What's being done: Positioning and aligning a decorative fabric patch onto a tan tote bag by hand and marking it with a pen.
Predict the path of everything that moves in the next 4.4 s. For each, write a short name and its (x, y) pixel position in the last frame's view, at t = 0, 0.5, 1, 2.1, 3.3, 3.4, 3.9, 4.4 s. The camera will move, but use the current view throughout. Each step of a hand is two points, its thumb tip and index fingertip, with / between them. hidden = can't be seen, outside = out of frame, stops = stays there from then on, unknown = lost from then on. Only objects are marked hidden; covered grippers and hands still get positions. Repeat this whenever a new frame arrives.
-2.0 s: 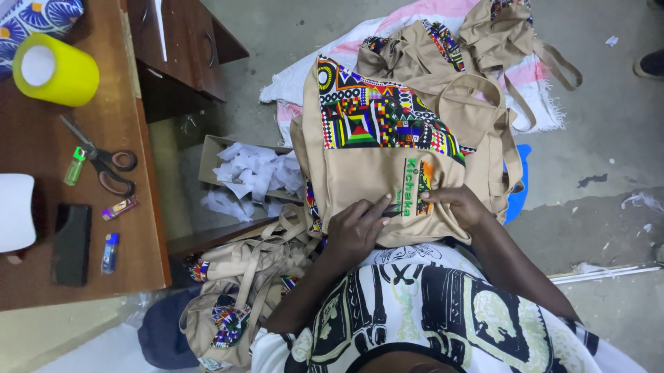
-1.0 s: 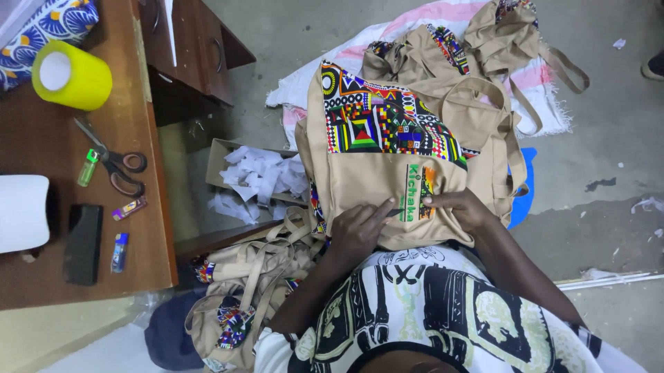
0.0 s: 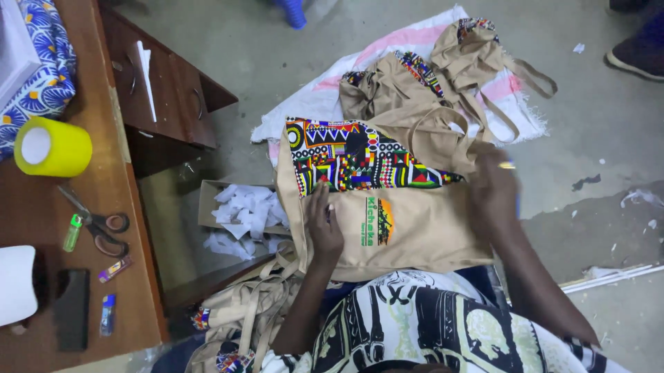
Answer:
tan tote bag with patterned panel and logo: (382, 197) (382, 203) (390, 201) (349, 278) hidden hidden (316, 147) (316, 147)
tan tote bag with patterned panel and logo: (371, 95) (371, 95) (371, 95) (364, 125) (367, 187) (366, 194) (374, 207) (365, 212)
small dark pen-like tool: (328, 212) (343, 221) (348, 225) hidden hidden hidden hidden hidden
left hand: (333, 207)/(328, 183) (339, 220)/(344, 199) (347, 230)/(348, 203) (329, 318)/(327, 308) (328, 265)/(334, 251) (329, 227)/(341, 204) (328, 240)/(343, 221) (358, 273)/(363, 261)
right hand: (462, 172)/(469, 154) (377, 157)/(364, 147) (436, 25)/(434, 22) (388, 151)/(390, 145) (399, 288)/(382, 291) (391, 280)/(388, 281) (414, 183)/(431, 163) (431, 184)/(424, 182)

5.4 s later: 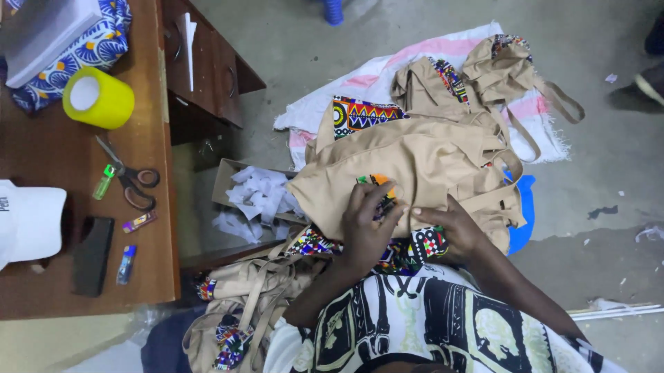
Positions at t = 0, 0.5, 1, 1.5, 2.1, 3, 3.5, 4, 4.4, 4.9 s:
small dark pen-like tool: (382, 210) (367, 214) (377, 215) (366, 213) (391, 214) (383, 208) (381, 206) (381, 211) (379, 218) (380, 219)
left hand: (404, 206)/(395, 184) (392, 209)/(388, 201) (397, 208)/(398, 213) (379, 213)/(365, 185) (398, 223)/(391, 203) (386, 215)/(395, 201) (389, 214)/(394, 198) (384, 217)/(385, 200) (386, 225)/(389, 208) (386, 224)/(389, 206)
right hand: (421, 220)/(420, 203) (420, 215)/(418, 200) (416, 217)/(413, 205) (416, 209)/(416, 199) (413, 211)/(412, 196) (422, 210)/(418, 194) (417, 213)/(414, 195) (427, 210)/(423, 201) stops

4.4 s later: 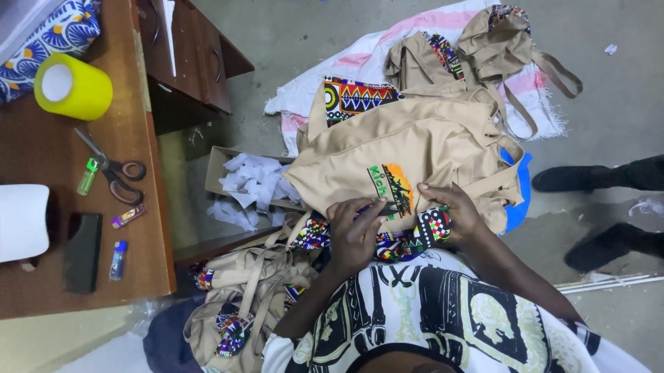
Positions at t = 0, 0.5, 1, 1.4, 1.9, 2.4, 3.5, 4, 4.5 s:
small dark pen-like tool: (378, 209) (378, 210) (374, 209) (368, 208) (370, 205) (368, 205) (367, 204) (368, 202) (368, 199)
right hand: (433, 194)/(427, 189) (430, 196)/(426, 191) (430, 193)/(424, 190) (426, 203)/(420, 194) (428, 207)/(424, 194) (430, 205)/(426, 193) (428, 213)/(423, 198) (423, 226)/(421, 204) (424, 222)/(421, 203)

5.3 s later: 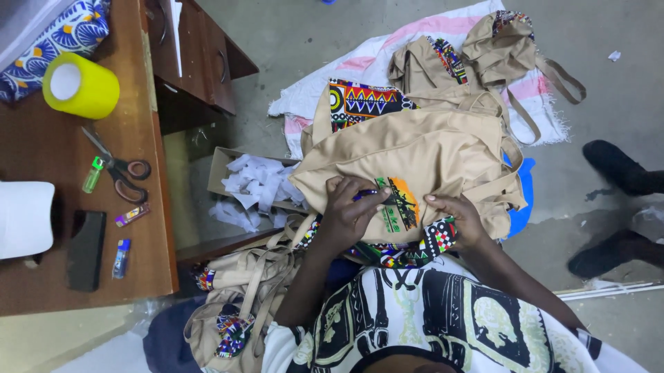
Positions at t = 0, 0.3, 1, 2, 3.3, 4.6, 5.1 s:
small dark pen-like tool: (372, 193) (373, 192) (373, 197) (371, 205) (377, 206) (380, 201) (382, 208)
right hand: (439, 203)/(430, 196) (434, 212)/(426, 199) (427, 207)/(423, 186) (447, 203)/(430, 195) (445, 197)/(430, 196) (447, 198)/(432, 196) (422, 200)/(422, 196)

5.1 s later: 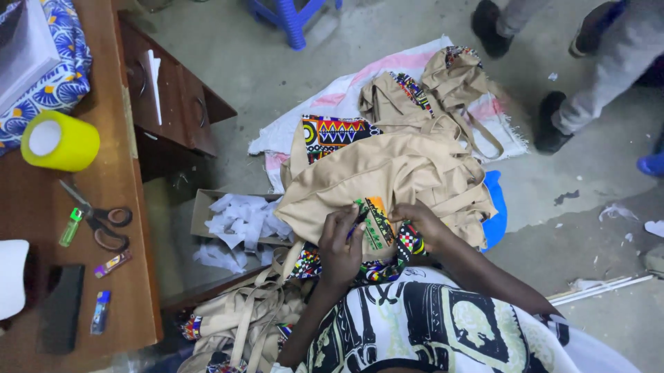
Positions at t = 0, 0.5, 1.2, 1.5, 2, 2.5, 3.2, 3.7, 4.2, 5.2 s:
left hand: (365, 222)/(361, 207) (365, 234)/(359, 208) (359, 227)/(343, 197) (363, 227)/(354, 206) (360, 227)/(351, 204) (363, 224)/(357, 204) (357, 225)/(352, 203) (353, 223)/(346, 201) (357, 224)/(350, 207) (360, 230)/(355, 210)
right hand: (398, 215)/(397, 210) (390, 223)/(381, 222) (397, 224)/(391, 218) (397, 230)/(386, 229) (396, 232)/(389, 223) (395, 233)/(389, 226) (402, 222)/(399, 223) (397, 237)/(391, 230) (395, 249)/(392, 224) (393, 205)/(388, 211)

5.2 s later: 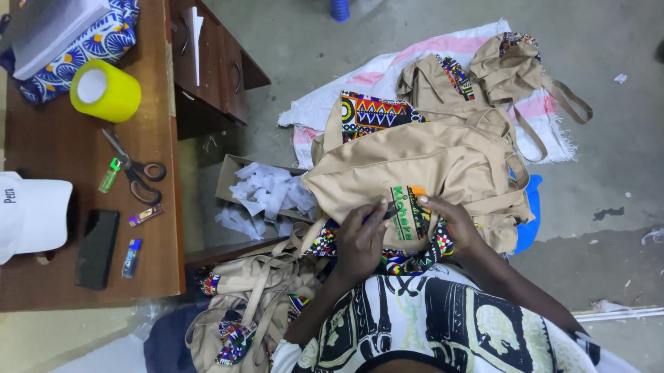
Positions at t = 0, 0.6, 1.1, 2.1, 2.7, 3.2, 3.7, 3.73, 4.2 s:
small dark pen-like tool: (378, 214) (384, 213) (385, 214) (386, 213) (388, 212) stops
right hand: (424, 199)/(417, 205) (430, 198)/(418, 202) (423, 198)/(417, 206) (433, 195)/(421, 205) (431, 204)/(422, 206) (429, 192)/(430, 221) (432, 198)/(426, 216) stops

